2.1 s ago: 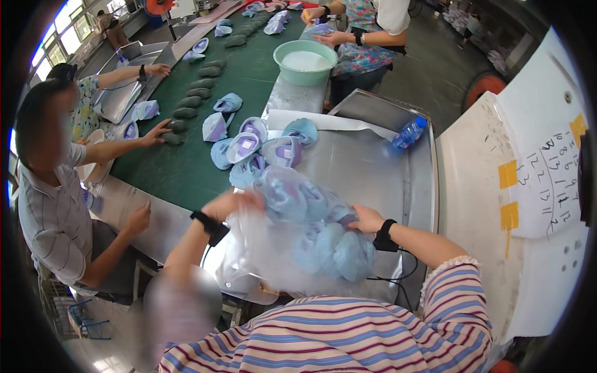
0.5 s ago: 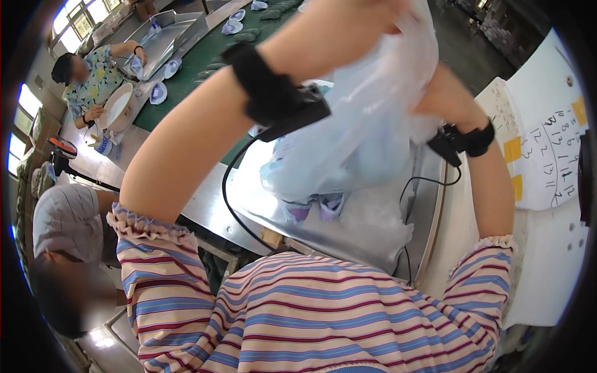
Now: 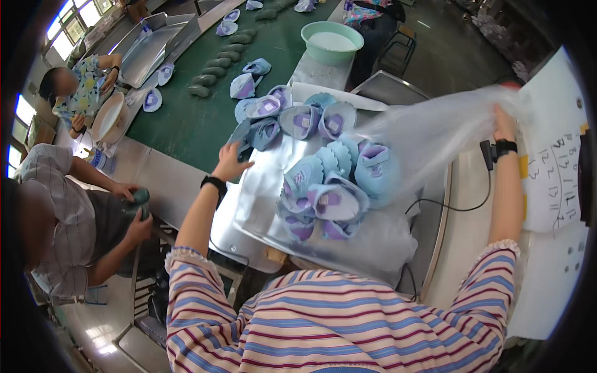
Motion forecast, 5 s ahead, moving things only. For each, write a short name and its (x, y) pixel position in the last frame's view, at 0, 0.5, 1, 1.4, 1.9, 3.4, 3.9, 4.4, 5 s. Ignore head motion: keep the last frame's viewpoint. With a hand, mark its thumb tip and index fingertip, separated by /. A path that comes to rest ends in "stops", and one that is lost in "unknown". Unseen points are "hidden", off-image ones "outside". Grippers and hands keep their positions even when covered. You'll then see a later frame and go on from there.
clear plastic bag: (438, 131) (440, 138) (415, 163) (419, 154) stops
bunch of blue shoe uppers: (241, 138) (227, 134) (230, 142) (247, 139) (268, 140) (243, 158) (211, 159) (218, 132) (179, 109)
left hand: (251, 165)/(238, 141) (235, 139)/(208, 134) (224, 150)/(221, 154) (239, 147)/(231, 133) (276, 173)/(280, 156) (227, 161)/(240, 158) (193, 172)/(202, 166) (229, 160)/(231, 154) (180, 112)/(177, 111)
right hand: (497, 99)/(491, 99) (484, 101)/(484, 88) (408, 168)/(408, 166) (328, 163)/(337, 152) (324, 187)/(313, 183) (337, 175)/(326, 158) (298, 179)/(291, 155) (272, 163)/(252, 157) (270, 160)/(254, 148)

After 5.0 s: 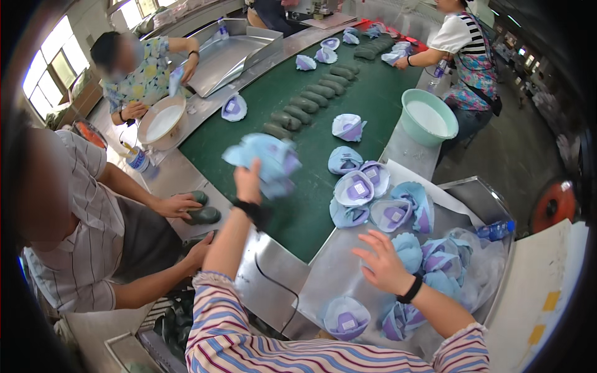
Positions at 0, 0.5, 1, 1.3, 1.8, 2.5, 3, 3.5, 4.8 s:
bunch of blue shoe uppers: (263, 162) (236, 130) stops
blue and purple shoe upper: (406, 252) (406, 252) (403, 257) (409, 244) (381, 236) (372, 147) stops
blue and purple shoe upper: hidden hidden hidden (384, 265) (366, 254) (337, 234) (425, 287) (426, 297) (345, 275)
blue and purple shoe upper: (391, 214) (391, 214) (391, 214) (391, 214) (391, 214) (391, 214) (391, 214) (391, 214) (347, 231)
blue and purple shoe upper: (349, 214) (349, 214) (349, 214) (349, 214) (349, 214) (349, 214) (356, 195) (359, 164) (362, 158)
left hand: (258, 159)/(253, 154) (349, 216)/(353, 205) (391, 253)/(389, 246) (382, 248)/(383, 232) (358, 245)/(354, 228) (339, 238)/(338, 222) (356, 212)/(345, 174) (364, 180)/(365, 166) (368, 244)/(366, 230)
right hand: (366, 267)/(354, 252) (442, 277)/(448, 256) (435, 273)/(438, 254) (417, 277)/(421, 255) (391, 257)/(388, 239) (360, 247)/(361, 215) (444, 297)/(449, 266) (445, 303)/(452, 276) (392, 240)/(391, 213)

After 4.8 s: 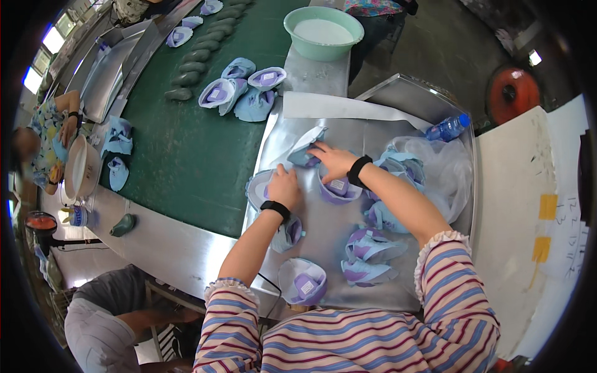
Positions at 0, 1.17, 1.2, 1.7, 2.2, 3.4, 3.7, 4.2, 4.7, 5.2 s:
blue and purple shoe upper: (287, 233) (274, 222) (276, 219) (282, 205) stops
blue and purple shoe upper: (340, 185) (302, 179) (299, 169) (218, 184) (213, 157) (231, 111) stops
blue and purple shoe upper: (264, 189) (227, 126) (227, 126) (227, 126) (227, 126) hidden hidden hidden hidden hidden
blue and purple shoe upper: hidden hidden hidden hidden hidden (277, 166) (242, 154) (109, 172) stops
blue and purple shoe upper: hidden hidden hidden hidden hidden (362, 202) (298, 161) (219, 155) stops
blue and purple shoe upper: hidden hidden hidden hidden hidden hidden (321, 247) (321, 247) (306, 260) (271, 232)
left hand: (299, 192)/(291, 177) (274, 246)/(268, 216) (272, 245)/(265, 216) (247, 191)/(210, 191) (191, 142)/(195, 138) (248, 191)/(264, 172) (217, 175)/(223, 162) (300, 282)/(289, 246) (281, 245)/(294, 234) (249, 219)/(257, 211)
right hand: (324, 179)/(311, 149) (315, 186)/(299, 170) (309, 181)/(292, 163) (401, 201)/(381, 162) (397, 203)/(390, 170) (367, 210)/(354, 171) (312, 158)/(316, 133) (362, 236)/(325, 201) (301, 240)/(292, 225) (349, 193)/(328, 191)

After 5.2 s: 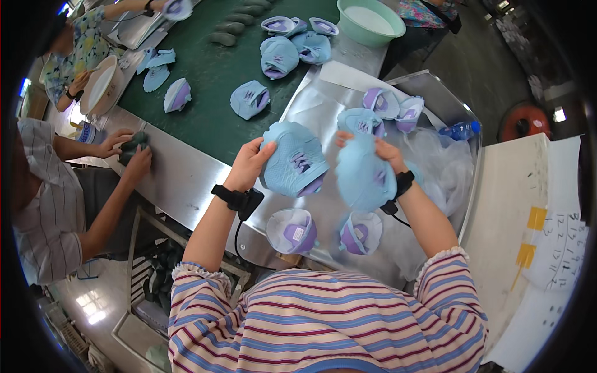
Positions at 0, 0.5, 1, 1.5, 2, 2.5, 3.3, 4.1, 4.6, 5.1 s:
blue and purple shoe upper: (301, 150) (301, 150) (301, 150) (301, 150) (301, 150) (301, 150) (301, 150) (251, 108) (272, 93) (272, 93)
blue and purple shoe upper: (291, 231) (291, 231) (291, 231) (291, 231) (291, 231) (291, 231) (291, 231) (291, 231) (291, 231) (277, 217)
blue and purple shoe upper: (177, 95) (177, 95) (177, 95) (177, 95) (177, 95) (137, 79) hidden hidden hidden hidden
blue and purple shoe upper: (294, 159) (248, 151) (255, 131) (273, 120) (259, 121) (259, 121) (259, 121) hidden hidden hidden
blue and purple shoe upper: (364, 173) (302, 126) (309, 90) (297, 73) (317, 156) (347, 181) (359, 129) (240, 101) hidden hidden
left hand: (275, 143)/(281, 141) (217, 125)/(236, 130) (236, 124)/(228, 116) (268, 126)/(256, 119) (177, 97)/(164, 92) (153, 88)/(135, 91) (254, 110)/(249, 106) (232, 97)/(233, 96) (240, 128)/(243, 125) (302, 230)/(288, 216)
right hand: (371, 141)/(353, 136) (314, 121)/(305, 119) (317, 83)/(304, 84) (315, 75)/(315, 76) (333, 161)/(328, 142) (359, 185)/(360, 171) (381, 131)/(374, 119) (320, 136)/(321, 120) (349, 186)/(348, 178) (296, 233)/(278, 207)

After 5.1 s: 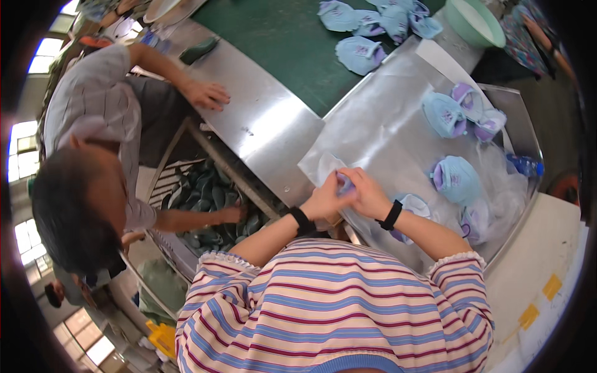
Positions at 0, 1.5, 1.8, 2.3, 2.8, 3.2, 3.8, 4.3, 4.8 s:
blue and purple shoe upper: (336, 177) (324, 76) (321, 74) (333, 67) stops
blue and purple shoe upper: (410, 216) (389, 70) (372, 43) stops
blue and purple shoe upper: (445, 115) (445, 115) (445, 115) (402, 146) (375, 107) (401, 161) (363, 114) (332, 110) (328, 149)
blue and purple shoe upper: (466, 100) (466, 100) (466, 97) (432, 128) (436, 117) (408, 143) (357, 109) (329, 103) (324, 144)
blue and purple shoe upper: (456, 180) (456, 180) (456, 180) (456, 180) (456, 180) (456, 180) (426, 172) (389, 123) (373, 120)
left hand: (356, 198)/(346, 179) (314, 92)/(316, 73) (319, 98)/(307, 82) (399, 137)/(393, 125) (363, 109)/(357, 94) (399, 150)/(396, 139) (342, 123)/(353, 116) (327, 119)/(332, 110) (312, 151)/(314, 145)
right hand: (349, 199)/(341, 168) (394, 86)/(409, 68) (443, 100)/(466, 83) (409, 150)/(414, 139) (453, 122)/(447, 110) (426, 139)/(421, 118) (429, 180)/(430, 153) (395, 156)/(384, 145) (383, 121)/(401, 106)

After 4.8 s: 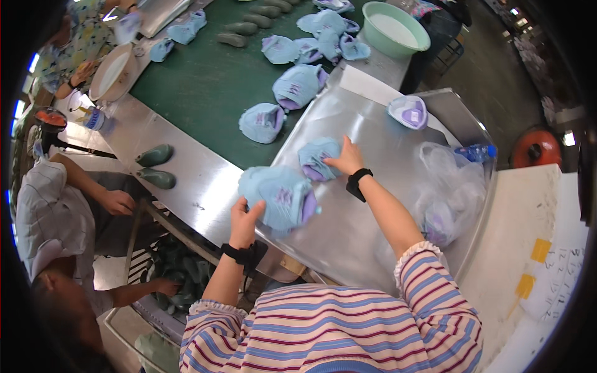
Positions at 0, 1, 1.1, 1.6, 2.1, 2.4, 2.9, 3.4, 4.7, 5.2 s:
blue and purple shoe upper: (278, 198) (194, 59) (194, 59) (194, 59) (194, 59) hidden hidden hidden hidden hidden
blue and purple shoe upper: (320, 159) (308, 178) (305, 169) (299, 149) (277, 123) (284, 65) (256, 43) stops
blue and purple shoe upper: (408, 112) (408, 114) (409, 118) (366, 134) (337, 168) (346, 188) (295, 135) (166, 55) hidden hidden
blue and purple shoe upper: (437, 224) (437, 224) (437, 224) (437, 224) (437, 224) (437, 224) (437, 224) (437, 224) (397, 217) (410, 221)
left hand: (264, 203)/(265, 196) (304, 179)/(302, 165) (298, 176)/(295, 161) (285, 151)/(281, 136) (266, 123)/(255, 115) (282, 66)/(271, 64) (288, 134)/(290, 124) (175, 56)/(170, 59) outside (404, 252)/(408, 219)
right hand: (331, 157)/(345, 138) (388, 125)/(393, 109) (412, 131)/(410, 126) (392, 132)/(377, 125) (358, 161)/(341, 160) (365, 180)/(350, 179) (352, 166)/(346, 165) (346, 214)/(342, 212) (410, 240)/(420, 233) (441, 245)/(449, 246)

